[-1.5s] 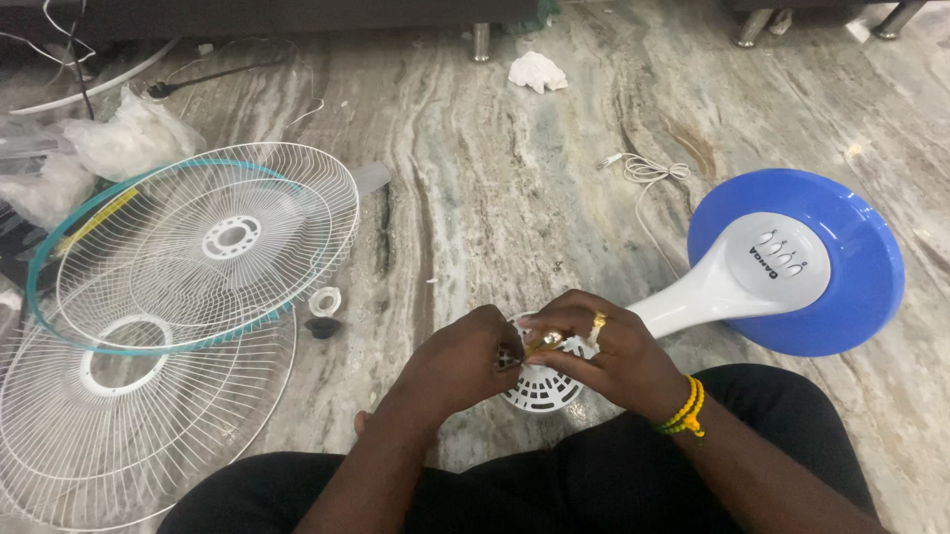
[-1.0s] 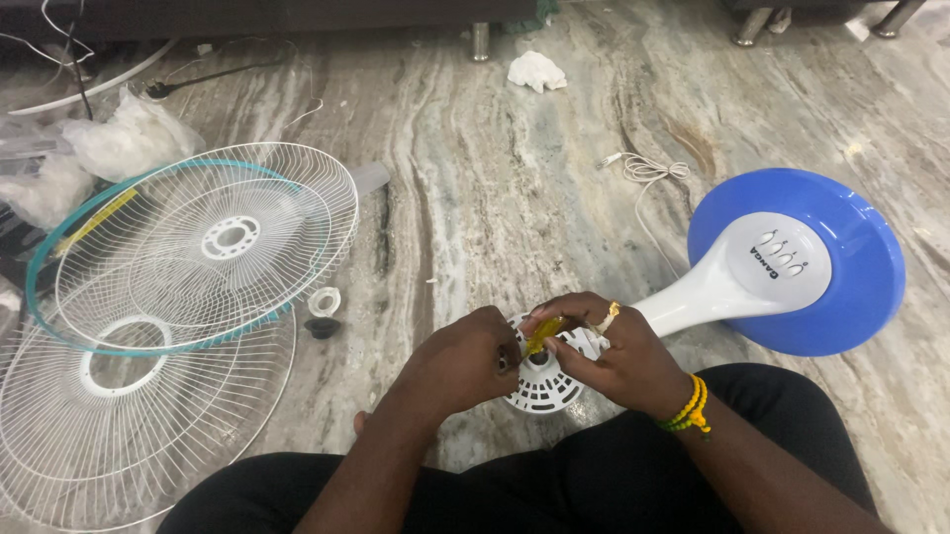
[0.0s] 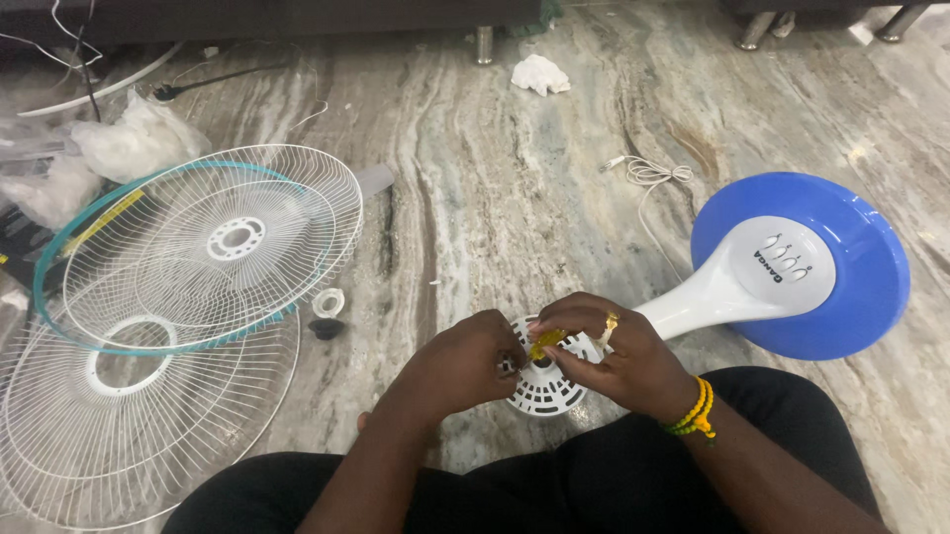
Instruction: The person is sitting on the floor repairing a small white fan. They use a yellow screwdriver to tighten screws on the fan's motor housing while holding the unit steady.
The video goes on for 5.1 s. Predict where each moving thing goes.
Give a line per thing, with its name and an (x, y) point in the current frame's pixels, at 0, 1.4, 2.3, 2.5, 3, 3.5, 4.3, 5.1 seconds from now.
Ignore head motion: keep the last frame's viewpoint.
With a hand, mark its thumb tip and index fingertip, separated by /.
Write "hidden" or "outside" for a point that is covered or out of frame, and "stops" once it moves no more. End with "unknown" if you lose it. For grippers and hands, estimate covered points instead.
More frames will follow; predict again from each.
yellow screwdriver: (543, 343) (536, 348) (546, 330) (559, 311) (658, 262) (595, 322) (607, 299) (623, 231)
left hand: (514, 388)/(520, 366) (517, 378)/(513, 367) (513, 386)/(505, 366) (516, 374)/(507, 354) (519, 313)/(514, 311) (531, 312)/(529, 311) (526, 297)/(534, 289) (522, 285)/(524, 255)
right hand: (548, 358)/(538, 328) (545, 362)/(536, 334) (557, 341)/(544, 305) (573, 318)/(565, 280) (637, 268)/(648, 244) (544, 327)/(547, 301) (568, 291)/(572, 279) (607, 235)/(609, 233)

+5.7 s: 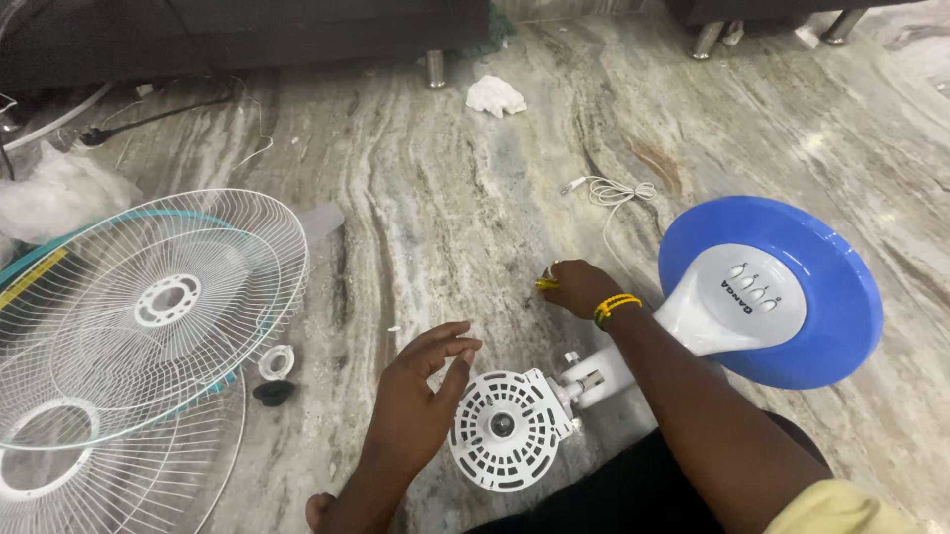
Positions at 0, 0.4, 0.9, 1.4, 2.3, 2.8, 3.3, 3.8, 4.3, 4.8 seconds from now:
yellow screwdriver: (546, 283) (542, 291) (544, 284) (545, 261) (497, 349) (495, 359) (489, 366) (490, 362) (488, 366) (484, 367)
left hand: (466, 357)/(478, 345) (484, 374)/(488, 356) (486, 381)/(492, 368) (472, 371)/(478, 359) (470, 397)/(479, 384) (474, 406)/(482, 392) (474, 402)/(489, 388) (473, 400)/(485, 389) stops
right hand: (545, 297)/(556, 284) (541, 302)/(550, 287) (544, 295)/(550, 282) (538, 277)/(537, 254) (515, 349)/(490, 311) (510, 362)/(491, 325) (502, 375)/(483, 340) (504, 368)/(488, 334) (500, 372)/(483, 337) (490, 379)/(479, 338)

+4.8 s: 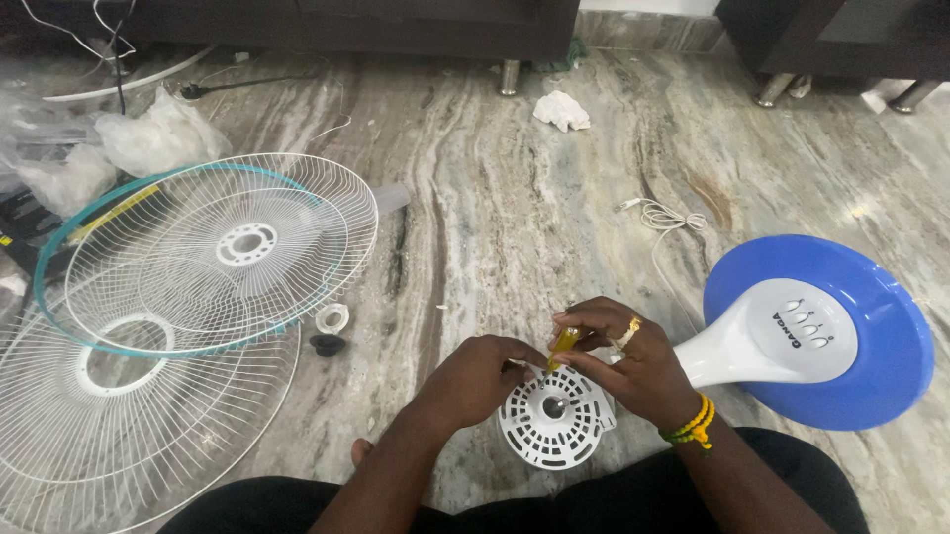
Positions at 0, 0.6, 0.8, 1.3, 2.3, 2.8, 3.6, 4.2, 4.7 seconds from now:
yellow screwdriver: (560, 349) (562, 341) (561, 342) (559, 344) (575, 329) (640, 287) (545, 332) (582, 307) (568, 350)
left hand: (530, 377)/(542, 369) (530, 324)/(537, 321) (541, 334)/(547, 327) (541, 348)/(551, 334) (542, 394)/(540, 379) (549, 404)/(544, 381) (541, 495)/(548, 368) (538, 505)/(567, 382) (525, 409)/(542, 372)
right hand: (563, 361)/(561, 320) (565, 355)/(560, 308) (563, 354)/(561, 307) (558, 359)/(561, 312) (575, 342)/(583, 290) (644, 281)/(661, 234) (559, 348)/(539, 325) (577, 310)/(580, 294) (571, 371)/(563, 319)

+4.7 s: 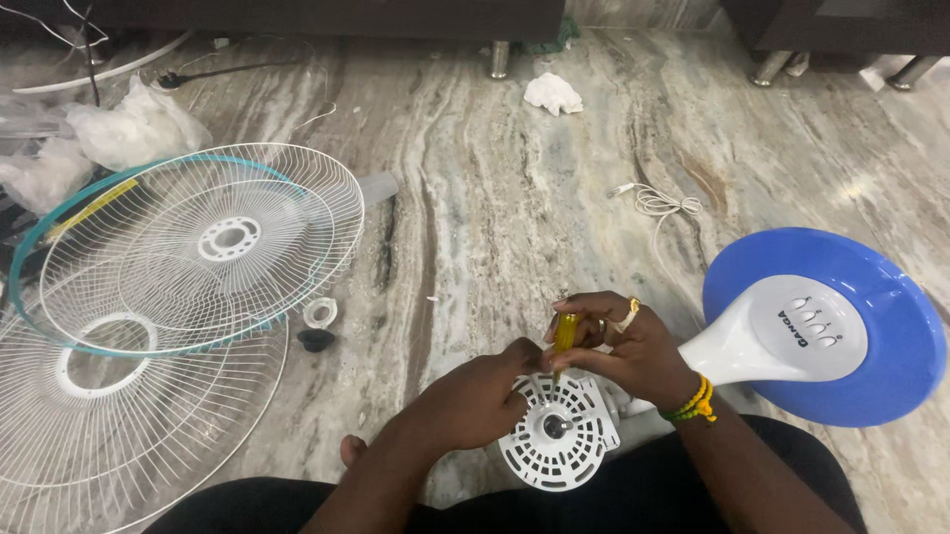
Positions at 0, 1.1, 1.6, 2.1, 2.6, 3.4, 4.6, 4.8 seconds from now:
yellow screwdriver: (563, 341) (549, 365) (557, 355) (557, 332) (556, 325) (626, 240) hidden hidden
white fan body with blue base: (718, 352) (715, 353) (716, 352) (703, 345) (697, 335) (733, 321) (742, 331) (736, 328)
left hand: (520, 401)/(536, 363) (532, 411)/(537, 375) (520, 427)/(537, 355) (549, 466)/(523, 388) (547, 485)/(536, 378) (549, 492)/(537, 364) (527, 485)/(551, 361) (522, 483)/(545, 362)
right hand: (566, 363)/(558, 309) (552, 386)/(551, 348) (560, 363)/(556, 327) (567, 323)/(564, 285) (569, 323)/(565, 284) (648, 246)/(666, 239) (581, 299)/(583, 295) (582, 300)/(582, 299)

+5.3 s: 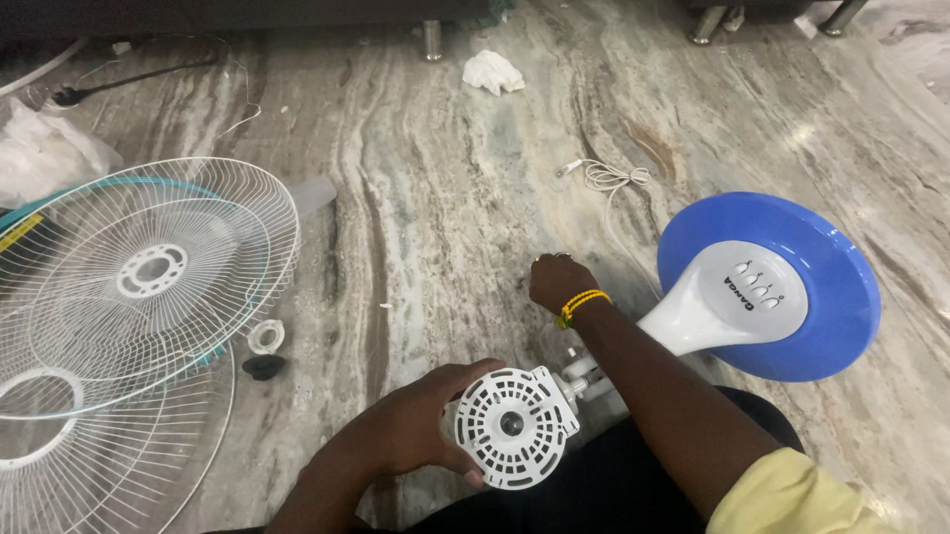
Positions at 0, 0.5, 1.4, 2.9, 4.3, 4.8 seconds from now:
white fan body with blue base: (671, 323) (669, 328) (652, 341) (636, 343) (626, 346) (625, 346)
left hand: (475, 493)/(496, 367) (479, 491)/(507, 369) (478, 503)/(513, 386) (481, 510)/(515, 390) (475, 509)/(512, 388) (473, 507)/(508, 394)
right hand: (541, 285)/(544, 283) (535, 277)/(530, 259) (507, 442)/(502, 423) (505, 468)/(509, 460) (505, 468)/(495, 453) (497, 471)/(496, 449)

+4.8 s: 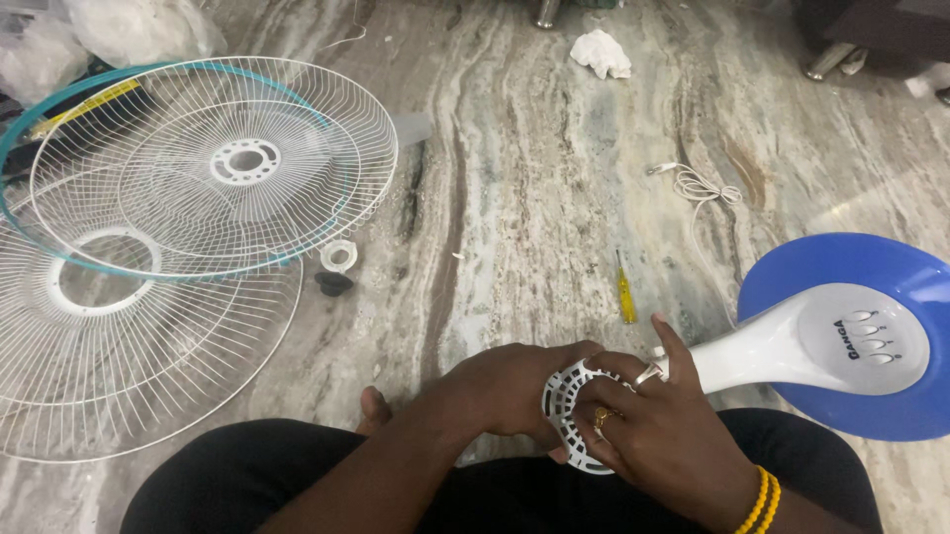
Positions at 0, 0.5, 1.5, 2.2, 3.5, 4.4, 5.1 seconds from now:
right hand: (583, 438)/(587, 417) (582, 436)/(582, 414) (583, 430)/(573, 396) (597, 424)/(578, 393) (588, 422)/(580, 400) (591, 433)/(588, 412) (605, 439)/(576, 413)

